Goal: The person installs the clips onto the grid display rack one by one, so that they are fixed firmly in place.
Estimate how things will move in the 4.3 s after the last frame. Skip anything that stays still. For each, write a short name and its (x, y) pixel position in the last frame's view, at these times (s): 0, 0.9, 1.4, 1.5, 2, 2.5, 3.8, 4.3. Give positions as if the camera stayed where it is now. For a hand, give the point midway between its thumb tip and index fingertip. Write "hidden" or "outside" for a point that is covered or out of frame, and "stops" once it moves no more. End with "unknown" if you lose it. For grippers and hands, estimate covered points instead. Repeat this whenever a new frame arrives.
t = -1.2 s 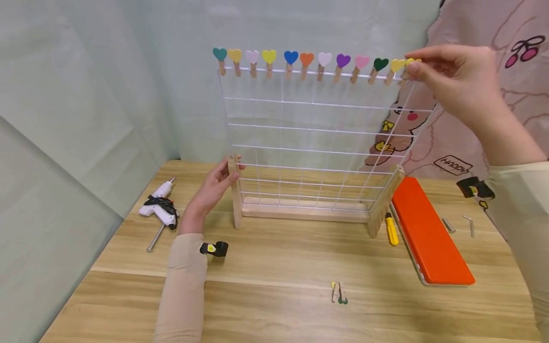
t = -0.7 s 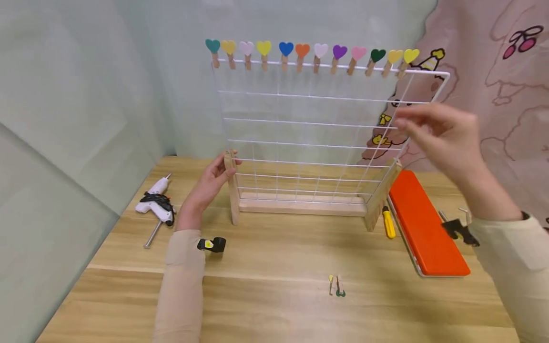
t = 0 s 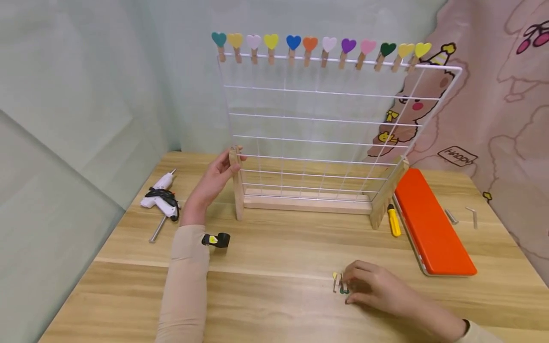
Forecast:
dark green heart wooden clip: (343, 285) (346, 283) (347, 274) (347, 272) (378, 199) (453, 78) (437, 55) (438, 55)
right hand: (336, 293) (338, 290) (341, 277) (340, 278) (370, 202) (456, 70) (434, 49) (436, 75)

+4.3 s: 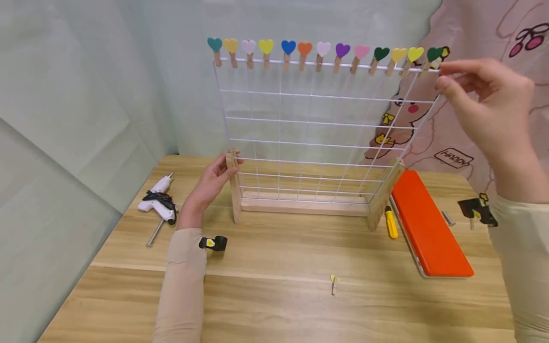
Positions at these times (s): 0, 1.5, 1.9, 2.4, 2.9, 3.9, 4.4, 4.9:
yellow heart wooden clip: (333, 284) (334, 279) (338, 270) (344, 241) (401, 154) (455, 66) (449, 69) (450, 68)
right hand: (429, 78) (326, 281) (332, 271) (337, 242) (402, 151) (455, 47) (444, 50) (442, 49)

